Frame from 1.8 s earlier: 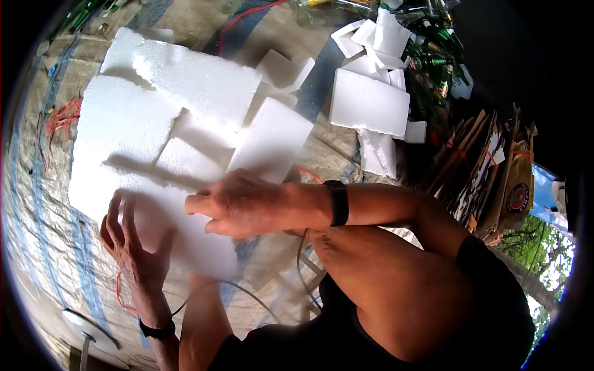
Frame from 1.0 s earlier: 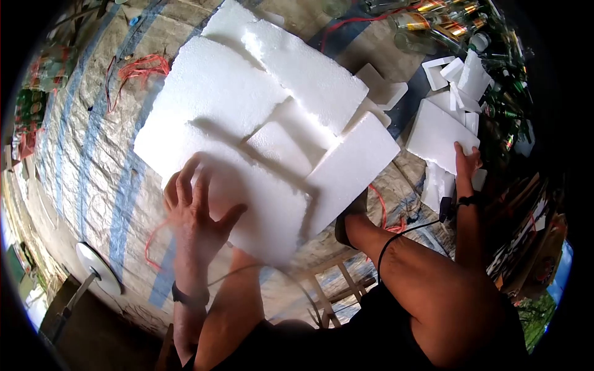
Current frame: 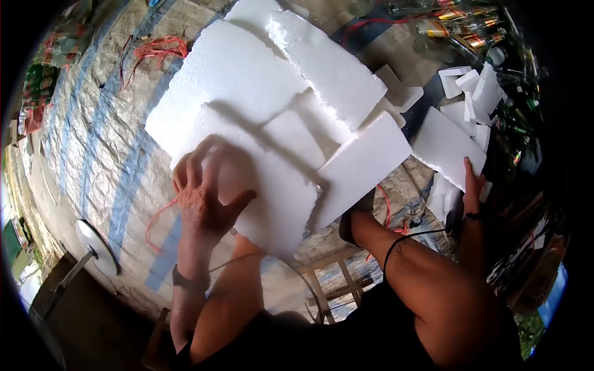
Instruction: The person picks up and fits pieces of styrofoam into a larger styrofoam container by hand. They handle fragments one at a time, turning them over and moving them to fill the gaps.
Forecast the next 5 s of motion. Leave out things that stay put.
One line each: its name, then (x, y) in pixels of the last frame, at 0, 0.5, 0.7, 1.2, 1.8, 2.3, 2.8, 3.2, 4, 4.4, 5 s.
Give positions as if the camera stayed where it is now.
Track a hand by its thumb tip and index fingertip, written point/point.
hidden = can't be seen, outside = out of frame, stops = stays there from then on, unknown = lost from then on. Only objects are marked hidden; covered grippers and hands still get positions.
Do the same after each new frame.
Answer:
large rectangular styrofoam slab: (447, 148) (456, 119) (426, 68) (320, 93) (318, 98) (329, 97) (331, 95) (329, 97) (326, 101) (327, 106) (329, 120)
long rough-edged styrofoam slab: (251, 178) (252, 177) (253, 176) (251, 178) (264, 184) stops
left hand: (245, 193)/(226, 144) (244, 192)/(224, 146) (241, 192)/(225, 144) (242, 193)/(224, 145) (251, 189)/(289, 131) (253, 190)/(296, 127) (260, 186)/(299, 129) (264, 181)/(300, 126) (256, 188)/(297, 127) (256, 181)/(297, 130) (253, 182)/(291, 132)
right hand: (465, 158)/(479, 169) (467, 165)/(473, 152) (471, 126)/(461, 114) (396, 136)/(386, 129) (373, 151)/(371, 152) (380, 157)/(383, 169) (368, 88)/(379, 75) (369, 90)/(378, 81) (439, 123)/(432, 121) (388, 132)/(401, 109) (393, 130)/(394, 109)

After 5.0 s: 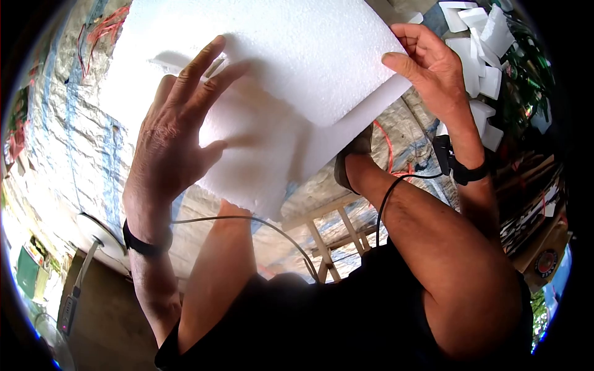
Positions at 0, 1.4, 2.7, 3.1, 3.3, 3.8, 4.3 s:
large rectangular styrofoam slab: (302, 46) (317, 43) (309, 58) (319, 44) stops
long rough-edged styrofoam slab: (237, 139) (237, 139) (237, 139) (222, 132) (226, 135) (235, 133) (245, 141)
left hand: (214, 134)/(244, 65) (215, 141)/(252, 59) (183, 131)/(167, 86) (172, 127)/(143, 91) (177, 129)/(150, 92) (187, 124)/(164, 87) (258, 147)/(280, 94)
right hand: (387, 54)/(387, 29) (412, 74)/(408, 52) (320, 87)/(290, 56) (320, 87)/(294, 56) (322, 90)/(296, 57) (321, 88)/(294, 58) (331, 86)/(294, 55)

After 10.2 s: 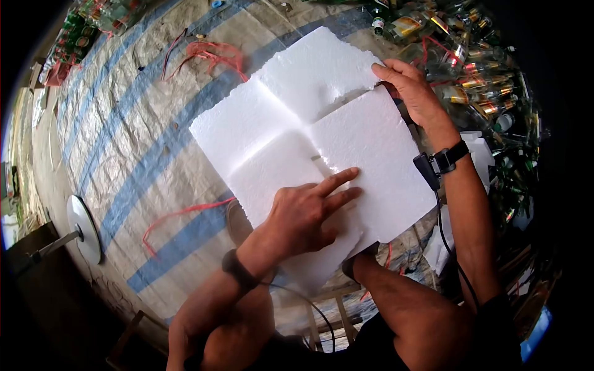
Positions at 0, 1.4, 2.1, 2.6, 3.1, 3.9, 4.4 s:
smooth rectangular styrofoam piece: hidden (489, 161) (481, 160) (473, 150) (489, 163) (438, 202) (438, 202)
right hand: (376, 63)/(373, 70) (376, 72)/(380, 77) (482, 148)/(489, 134) (478, 149)/(480, 139) (497, 172)/(502, 168) (459, 202)/(456, 204) (456, 192)/(455, 196)

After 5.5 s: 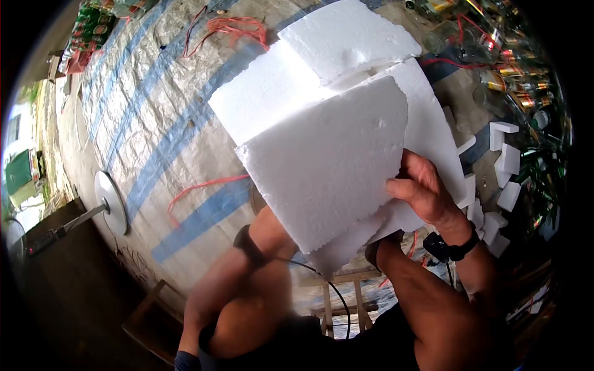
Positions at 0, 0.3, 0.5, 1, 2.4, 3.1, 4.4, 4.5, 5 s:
wide tapered styrofoam piece: (325, 162) (340, 150) (332, 150) (243, 104) (349, 122) (489, 178) (479, 175) stops
narrow styrofoam piece with broken end: (510, 159) (510, 159) (510, 159) (510, 159) (510, 159) (510, 159) (517, 164) (525, 169) (506, 138)
left hand: (342, 206)/(353, 178) (309, 177)/(316, 158) (254, 145)/(274, 144) (204, 122)/(210, 124) (296, 152)/(282, 126) (358, 189)/(333, 132) (358, 178)/(335, 134) (353, 177)/(338, 139) (323, 178)/(330, 153)
right hand: (396, 182)/(374, 157) (388, 175)/(372, 156) (386, 174)/(372, 156) (377, 172)/(372, 160) (405, 188)/(395, 181) (495, 195)/(489, 192) (514, 167)/(517, 168) (524, 176)/(530, 177) (515, 194)/(519, 186)

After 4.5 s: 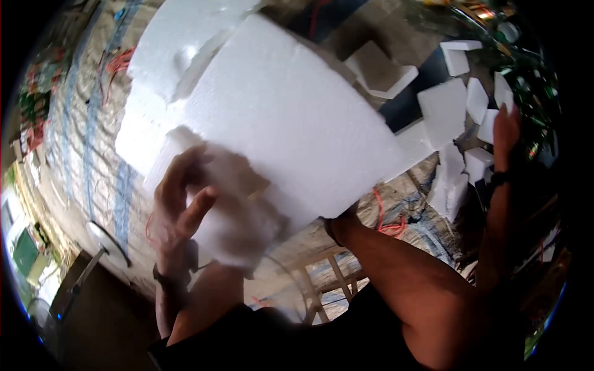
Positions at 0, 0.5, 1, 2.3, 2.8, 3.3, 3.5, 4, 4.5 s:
long rough-edged styrofoam slab: (221, 202) (221, 202) (224, 191) (233, 196) (230, 192) (226, 192) (228, 190) (187, 212) (187, 212)
narrow styrofoam piece with broken end: (503, 93) (433, 58) (311, 48) (335, 65) (322, 71) (314, 64) (314, 58) (168, 187) (125, 221)
left hand: (215, 187)/(203, 146) (194, 195)/(186, 172) (173, 210)/(148, 192) (190, 218)/(190, 229) (194, 215)/(191, 226) (194, 219)/(203, 229) (196, 217)/(199, 219) (153, 248)/(171, 234) (143, 241)/(154, 221)
right hand: (504, 101)/(512, 102) (475, 146)/(486, 127) (366, 92)/(373, 54) (353, 95)/(365, 60) (350, 101)/(353, 65) (351, 100)/(355, 66) (359, 96)/(364, 62) (263, 219)/(217, 200) (196, 237)/(175, 236)

